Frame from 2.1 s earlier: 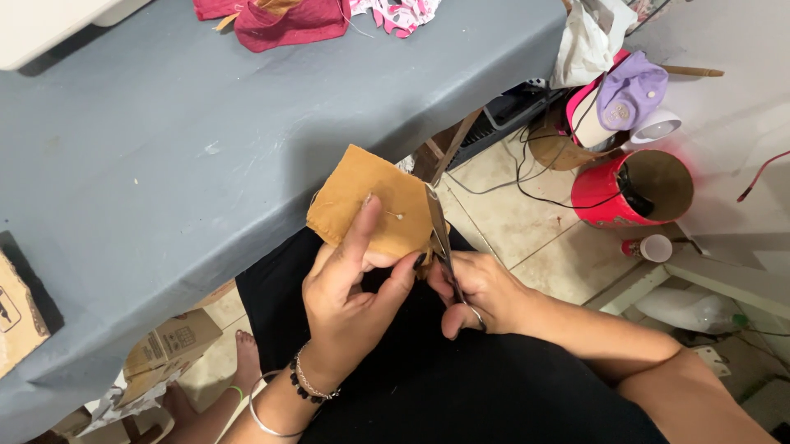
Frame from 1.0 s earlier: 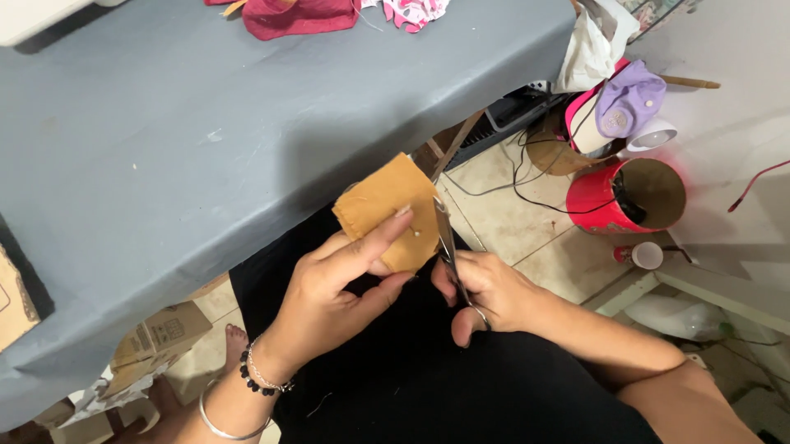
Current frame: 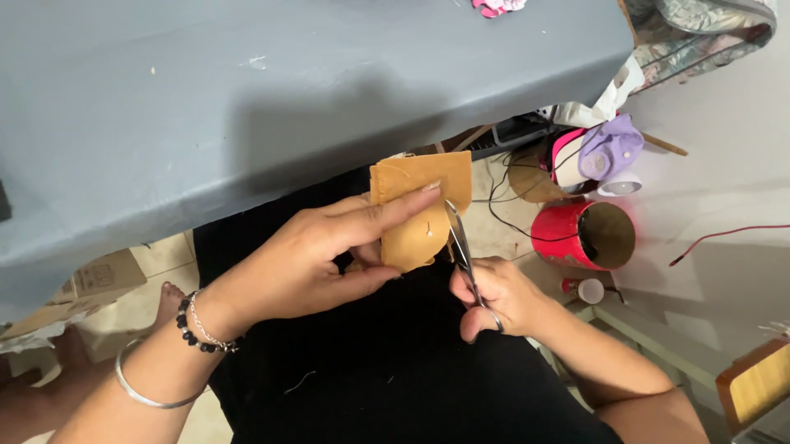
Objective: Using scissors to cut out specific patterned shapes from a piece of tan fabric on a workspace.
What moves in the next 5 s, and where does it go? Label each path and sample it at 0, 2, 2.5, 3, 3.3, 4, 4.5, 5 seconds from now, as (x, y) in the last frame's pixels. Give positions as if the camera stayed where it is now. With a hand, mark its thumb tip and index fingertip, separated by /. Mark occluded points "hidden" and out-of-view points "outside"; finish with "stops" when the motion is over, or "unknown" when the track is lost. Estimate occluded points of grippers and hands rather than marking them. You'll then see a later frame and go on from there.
tan fabric piece: (417, 207) (204, 161) (207, 157) (181, 145) (187, 144) (290, 179) (306, 179) (305, 178)
metal scissors: (467, 265) (389, 40) stops
straight pin: (428, 228) hidden hidden hidden hidden (317, 209) (343, 188) (353, 239)
left hand: (393, 276)/(432, 195) (218, 167)/(136, 121) (167, 130)/(111, 71) (181, 159)/(86, 73) (187, 163)/(111, 70) (302, 231)/(271, 153) (314, 231)/(303, 162) (324, 228)/(293, 167)

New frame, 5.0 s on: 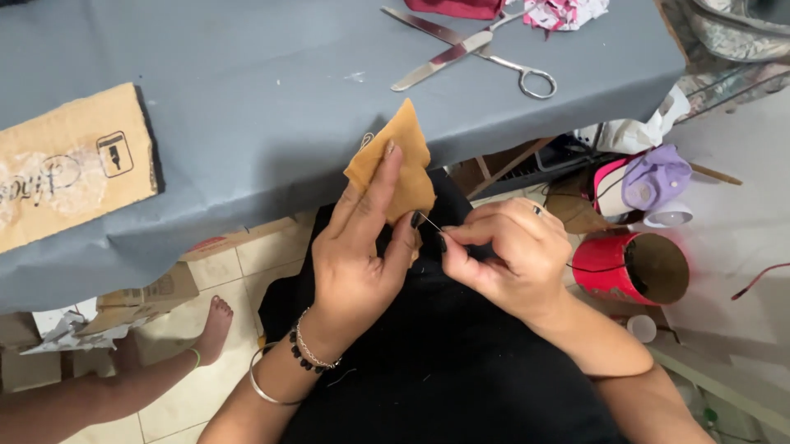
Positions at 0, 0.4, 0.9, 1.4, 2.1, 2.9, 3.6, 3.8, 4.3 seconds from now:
tan fabric piece: (397, 166) (418, 181) (419, 184) (434, 187) (450, 208) (390, 198) (375, 208) (371, 209) (388, 198)
metal scissors: (472, 46) (472, 46) (472, 46) (472, 46) (472, 46) (472, 45) (470, 43) (466, 78) (463, 89)
straight pin: (432, 223) (435, 229) (441, 234) (439, 240) hidden hidden hidden hidden hidden
left hand: (408, 213)/(391, 155) (421, 220)/(426, 180) (419, 230)/(407, 168) (433, 232)/(420, 172) (427, 235)/(449, 217) (377, 243)/(390, 201) (363, 256)/(373, 209) (366, 252)/(370, 206) (373, 240)/(380, 187)
right hand: (442, 230)/(454, 233) (441, 237)/(457, 239) (447, 239)/(459, 237) (449, 244)/(456, 241) (472, 201)/(474, 193) (549, 83)/(504, 15) (551, 74)/outside (557, 69)/(498, 41) (537, 67)/(486, 54)

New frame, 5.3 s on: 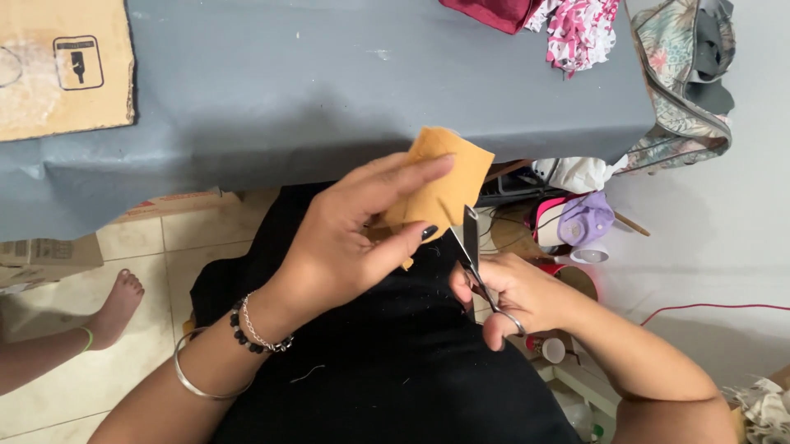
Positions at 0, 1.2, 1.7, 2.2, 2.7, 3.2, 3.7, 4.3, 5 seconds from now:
tan fabric piece: (439, 187) (441, 219) (440, 226) (433, 231) (428, 247) (430, 253) (431, 254) (430, 263) (440, 267)
metal scissors: (474, 271) (477, 276) (474, 276) (480, 275) (487, 282) (482, 279) (480, 278) (474, 276) (470, 273)
left hand: (416, 231)/(443, 166) (428, 255)/(461, 181) (429, 262)/(459, 187) (419, 267)/(456, 187) (416, 275)/(462, 203) (434, 264)/(471, 210) (422, 267)/(467, 207) (429, 276)/(464, 220) (436, 275)/(472, 237)
right hand: (499, 342)/(468, 299) (505, 346)/(475, 307) (492, 346)/(468, 305) (498, 346)/(491, 310) (515, 358)/(515, 317) (508, 358)/(500, 312) (516, 355)/(506, 314) (510, 360)/(496, 314) (502, 352)/(485, 306)

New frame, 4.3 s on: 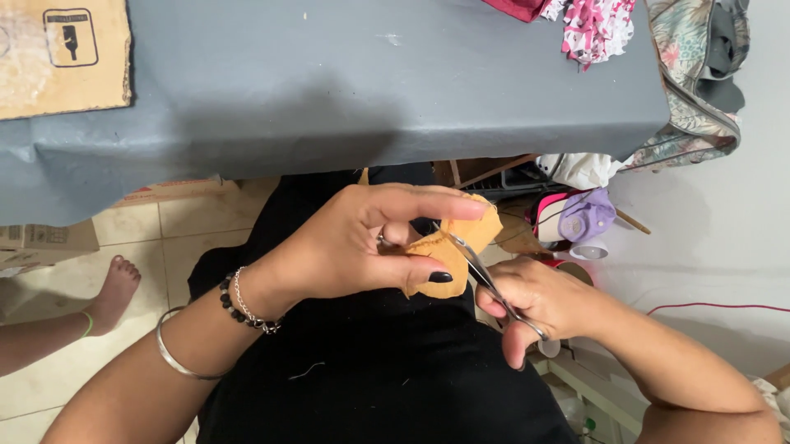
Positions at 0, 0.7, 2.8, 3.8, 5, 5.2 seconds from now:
tan fabric piece: (438, 260) (449, 264) (431, 273) (697, 42) (412, 43) (376, 28)
metal scissors: (481, 274) (476, 271) outside stops
ragged tan fabric strip: hidden hidden hidden (613, 103) (638, 8) (638, 8)
left hand: (437, 273)/(475, 216) (444, 272)/(482, 233) (416, 279)/(429, 218) (645, 24)/outside (260, 40)/outside (389, 88)/(407, 42)
right hand: (515, 359)/(501, 312) (507, 351)/(490, 304) outside outside (483, 52)/(496, 14) (461, 27)/(449, 24)

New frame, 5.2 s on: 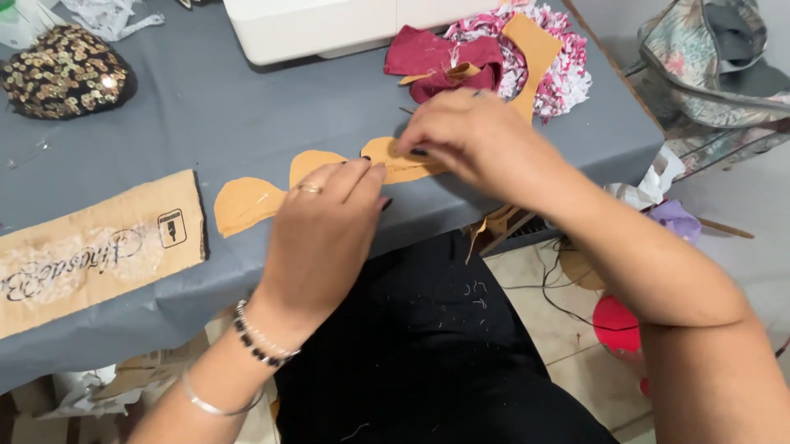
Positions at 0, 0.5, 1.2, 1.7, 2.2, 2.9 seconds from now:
left hand: (376, 199)/(378, 167) (360, 186)/(373, 172) (369, 193)/(379, 184) (461, 233)/(446, 171) (459, 232)/(441, 171) (491, 212)/(479, 182)
right hand: (413, 146)/(403, 148) (398, 147)/(395, 150) (378, 84)/(372, 76) (467, 156)/(459, 150) (485, 112)/(485, 100) (391, 147)/(376, 147)

